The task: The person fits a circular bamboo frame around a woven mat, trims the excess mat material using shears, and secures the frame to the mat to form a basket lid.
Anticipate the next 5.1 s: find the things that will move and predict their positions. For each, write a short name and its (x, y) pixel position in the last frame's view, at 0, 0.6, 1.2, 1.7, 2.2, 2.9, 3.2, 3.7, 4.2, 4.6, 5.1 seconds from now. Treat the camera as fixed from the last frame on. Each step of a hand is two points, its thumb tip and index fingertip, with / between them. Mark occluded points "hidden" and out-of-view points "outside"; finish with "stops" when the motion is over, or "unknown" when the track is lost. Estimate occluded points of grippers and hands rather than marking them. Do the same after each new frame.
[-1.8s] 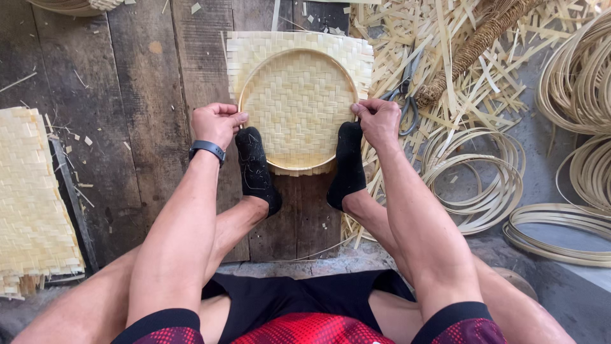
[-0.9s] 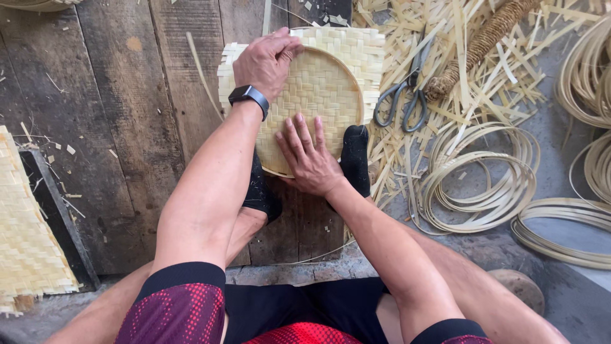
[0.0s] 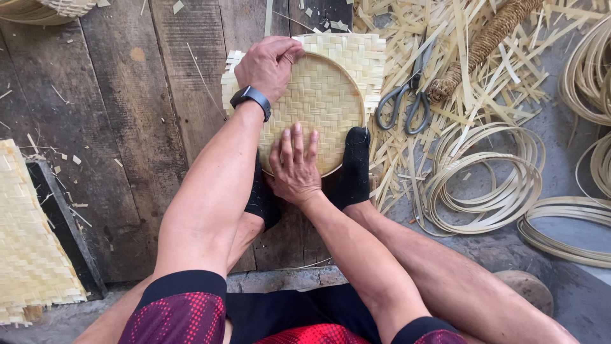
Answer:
woven bamboo mat (lid panel): (310, 105) (305, 118) (304, 115) (299, 124) (338, 127) (294, 127) (288, 132) (292, 133) (293, 133) (306, 135) (305, 140)
circular bamboo frame (lid rim): (307, 115) (304, 119) (301, 116) (297, 123) (325, 117) (285, 125) (284, 133) (287, 133) (289, 133) (302, 134) (300, 137)
round wooden mold with block base: hidden hidden hidden hidden (323, 123) (286, 120) (287, 127) (292, 129) (294, 133) (303, 133) (303, 135)
metal shears: (412, 86) (412, 86) (412, 86) (412, 86) (412, 86) (410, 89) (412, 127) (402, 125) (382, 124) (362, 115) (370, 110)
left hand: (301, 47)/(296, 43) (303, 46)/(301, 51) (296, 45)/(285, 60) (263, 49)/(253, 75) (328, 102)/(298, 59) (286, 156)/(260, 128) (311, 144)/(267, 82) (313, 150)/(284, 87) (312, 166)/(297, 96) (334, 147)/(285, 96) (323, 162)/(301, 98)
right hand: (267, 171)/(275, 135) (323, 57)/(323, 53) (344, 54)/(337, 83) (350, 63)/(342, 92) (558, 135)/(553, 149) (394, 124)/(416, 113) (395, 147)/(403, 146) (380, 146)/(377, 151) (370, 142)/(380, 153) (381, 140)/(393, 127) (391, 116)/(398, 117)

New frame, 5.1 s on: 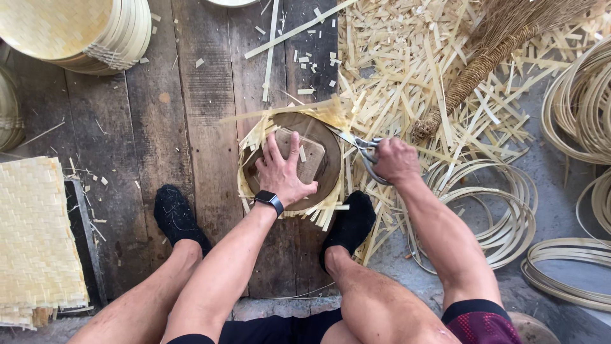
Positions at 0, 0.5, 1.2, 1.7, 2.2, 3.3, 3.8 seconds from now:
round wooden mold with block base: (296, 160) (295, 163) (294, 165) (291, 167) (290, 169) stops
metal shears: (361, 145) (360, 141) (345, 139) (344, 140) (350, 145) (348, 143) (358, 151)
left hand: (314, 185)/(293, 129) (304, 197)/(307, 136) (324, 179)/(294, 134) (313, 194)/(308, 145) (298, 207)/(314, 162) (310, 196)/(288, 144) (300, 205)/(303, 153)
right hand: (376, 149)/(384, 150) (365, 153)/(386, 145) (348, 150)/(371, 137) (360, 150)/(371, 140) (373, 148)/(373, 140) (365, 147)/(373, 144) (367, 152)/(378, 144)

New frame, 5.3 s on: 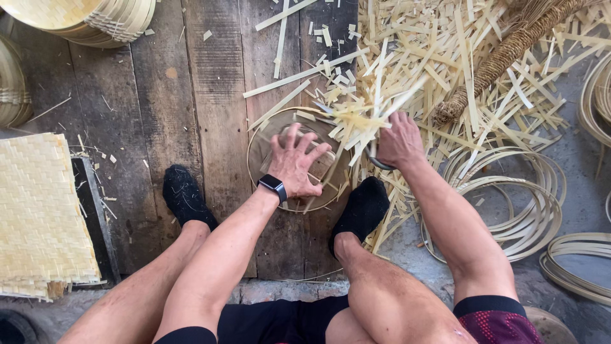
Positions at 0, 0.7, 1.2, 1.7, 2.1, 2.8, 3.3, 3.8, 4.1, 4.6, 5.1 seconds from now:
woven bamboo mat (lid panel): (299, 160) hidden hidden hidden hidden hidden hidden hidden hidden (312, 136) (220, 125)
circular bamboo frame (lid rim): (299, 160) (296, 161) (300, 161) (302, 160) (302, 159) (301, 163) (302, 164) (301, 150) (293, 141) (314, 135) (219, 126)
round wooden mold with block base: (301, 161) (298, 162) (302, 165) (302, 165) (302, 165) (299, 165) (302, 162) (301, 149) (301, 140) (337, 144) (327, 148)
metal shears: (372, 143) (347, 124) (441, 71) (426, 91) stops
left hand: (316, 191)/(325, 149) (303, 200)/(329, 165) (319, 140)/(315, 116) (321, 111)/(312, 111) (321, 107)/(310, 108) (254, 149)/(249, 146) (252, 151)/(252, 153) (277, 186)/(277, 181) (263, 172)/(260, 166) (283, 154)/(283, 121) (128, 103)/(161, 106)
right hand: (372, 138)/(386, 120) (376, 136)/(384, 138) (420, 98)/(448, 103) (348, 151)/(350, 151) (351, 151)/(356, 151) (358, 142)/(357, 146) (357, 155)/(356, 151) (346, 170)/(342, 172) (329, 171)/(371, 129) (342, 166)/(350, 138) (360, 152)/(331, 141)

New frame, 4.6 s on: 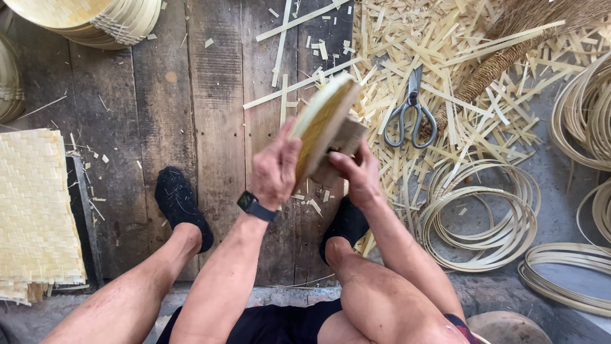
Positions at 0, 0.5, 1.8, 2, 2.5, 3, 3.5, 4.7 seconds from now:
woven bamboo mat (lid panel): (313, 129) (224, 122) (295, 124) (272, 87) outside outside outside outside
circular bamboo frame (lid rim): (315, 126) (224, 122) (295, 124) (271, 86) outside outside outside outside
round wooden mold with block base: (334, 141) (323, 150) (309, 145) stops
left hand: (286, 146)/(285, 118) (141, 95)/(169, 102) (300, 189)/(308, 171) (244, 149)/(253, 136) (94, 14)/outside (97, 14)/outside (100, 7)/outside outside
right hand: (339, 161)/(345, 139) (355, 152)/(327, 143) (344, 198)/(347, 190) (347, 199)/(348, 192) (349, 194)/(351, 187) (351, 192)/(354, 185) (354, 186)/(364, 165) outside

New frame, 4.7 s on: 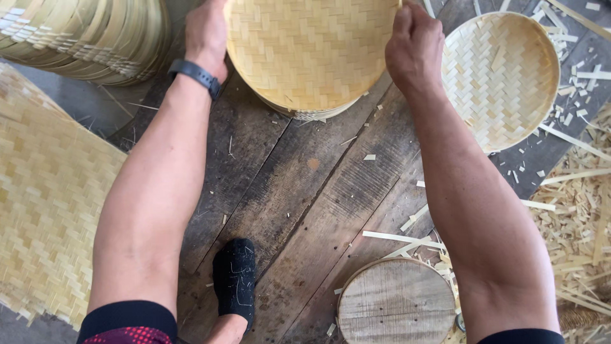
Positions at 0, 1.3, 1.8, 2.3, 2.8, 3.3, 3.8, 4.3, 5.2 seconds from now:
woven bamboo mat (lid panel): (311, 33) (312, 39) (335, 80) stops
circular bamboo frame (lid rim): (311, 33) (312, 39) (335, 80) stops
small square woven bamboo mat: (46, 201) (46, 201) (46, 201) (69, 203) (108, 229) (167, 219) (160, 233) (68, 284) (129, 169)
left hand: outside/(239, 2) (210, 11)/(246, 11) (211, 14)/(197, 25) (146, 250)/(124, 220) (188, 223)/(186, 204) (263, 296)/(259, 286) (265, 312)/(260, 303) (216, 283)/(214, 267) (203, 244)/(156, 194)
right hand: (407, 5)/(398, 12) (417, 40)/(382, 36) (483, 185)/(468, 182) outside (381, 337)/(375, 336) outside/(396, 342) outside/(397, 343) (400, 334)/(392, 329) (411, 332)/(404, 325)

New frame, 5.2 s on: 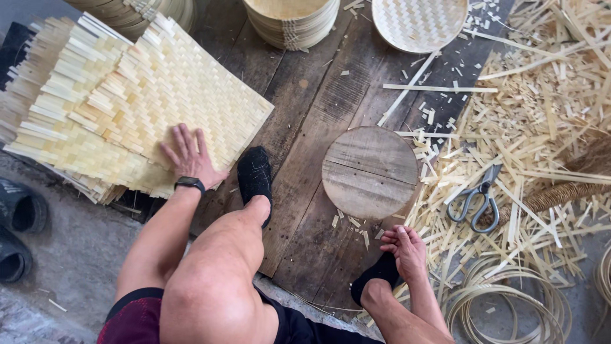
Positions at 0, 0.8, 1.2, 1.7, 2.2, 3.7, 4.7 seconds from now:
small square woven bamboo mat: (180, 103) (195, 39) (389, 100) (372, 173) (374, 175) stops
thin bamboo hoop: hidden hidden hidden (522, 328) (522, 328) outside (489, 281)
left hand: (227, 173)/(195, 127) (160, 83)/(154, 88) (314, 53)/(324, 75) (312, 165)/(308, 171) (323, 169)/(316, 163) (361, 255)/(357, 257) (440, 147)/(430, 195)
right hand: (402, 228)/(396, 228) (404, 227)/(397, 225) (452, 208)/(427, 196) (411, 202)/(418, 193) (411, 202)/(419, 194) (485, 307)/(489, 311) (438, 201)/(453, 196)

